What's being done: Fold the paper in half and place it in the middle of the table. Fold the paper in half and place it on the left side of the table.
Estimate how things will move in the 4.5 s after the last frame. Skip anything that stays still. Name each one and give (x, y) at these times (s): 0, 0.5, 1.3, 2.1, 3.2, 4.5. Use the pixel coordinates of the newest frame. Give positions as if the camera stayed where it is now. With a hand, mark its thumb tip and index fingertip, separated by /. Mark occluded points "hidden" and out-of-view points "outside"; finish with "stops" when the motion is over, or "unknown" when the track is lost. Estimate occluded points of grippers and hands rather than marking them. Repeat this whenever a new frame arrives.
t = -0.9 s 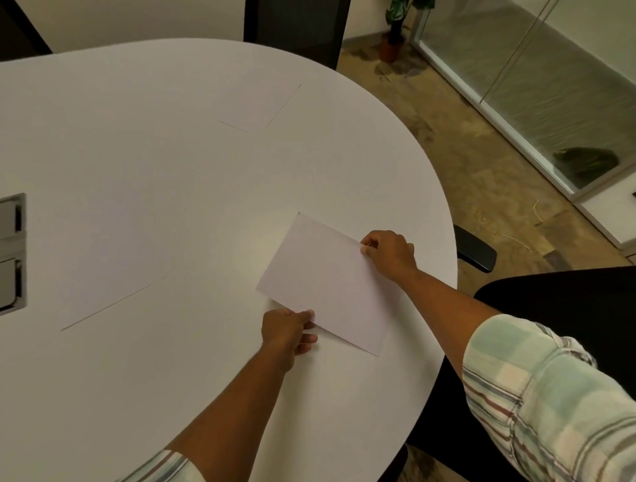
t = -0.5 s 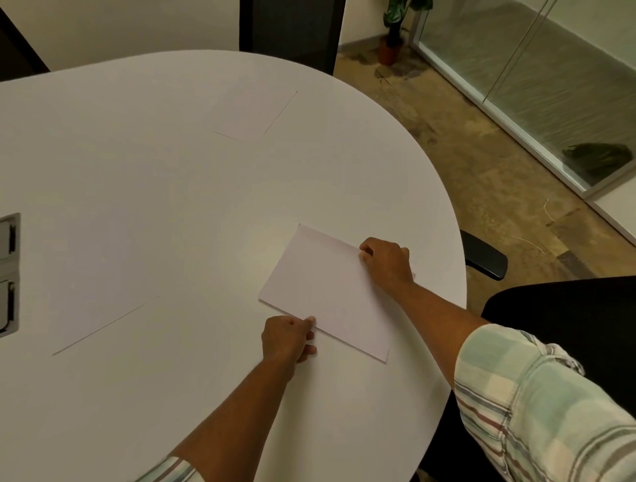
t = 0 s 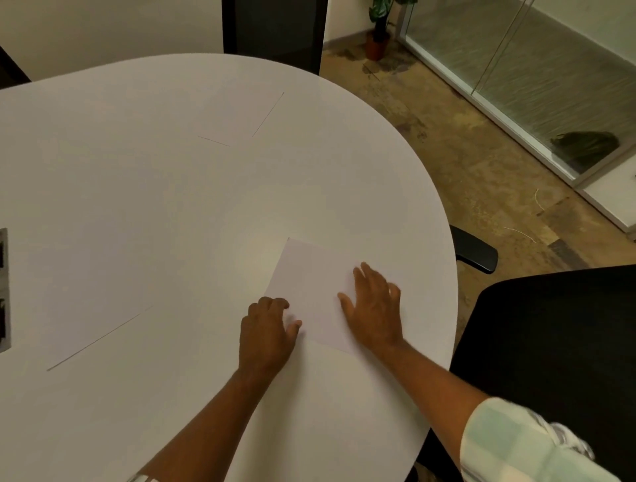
white paper sheet: (326, 296) (325, 286) (328, 280) (328, 280) (328, 280) hidden
white paper sheet: (87, 290) (87, 290) (87, 290) (87, 290) (72, 287) outside
left hand: (301, 323)/(287, 309) (306, 316)/(280, 284) (302, 315)/(276, 282) (226, 331)/(199, 304) (35, 345)/(16, 345) outside
right hand: (344, 298)/(361, 278) (326, 318)/(348, 290) (323, 319)/(345, 291) (283, 323)/(302, 289) (86, 353)/(101, 308) (4, 413)/(9, 402)

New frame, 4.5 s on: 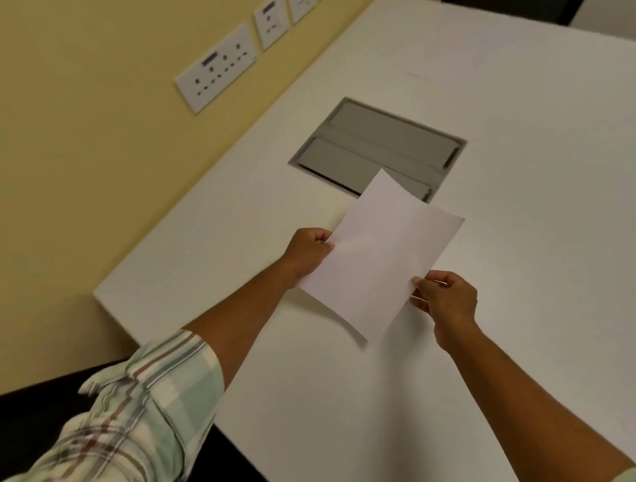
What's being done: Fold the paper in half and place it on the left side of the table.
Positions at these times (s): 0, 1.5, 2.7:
white paper sheet: (379, 253) (271, 304) (271, 300)
left hand: (330, 246)/(338, 248) (254, 314)/(235, 282) (266, 333)/(243, 284)
right hand: (417, 281)/(424, 278) (286, 338)/(298, 305) (299, 341)/(312, 297)

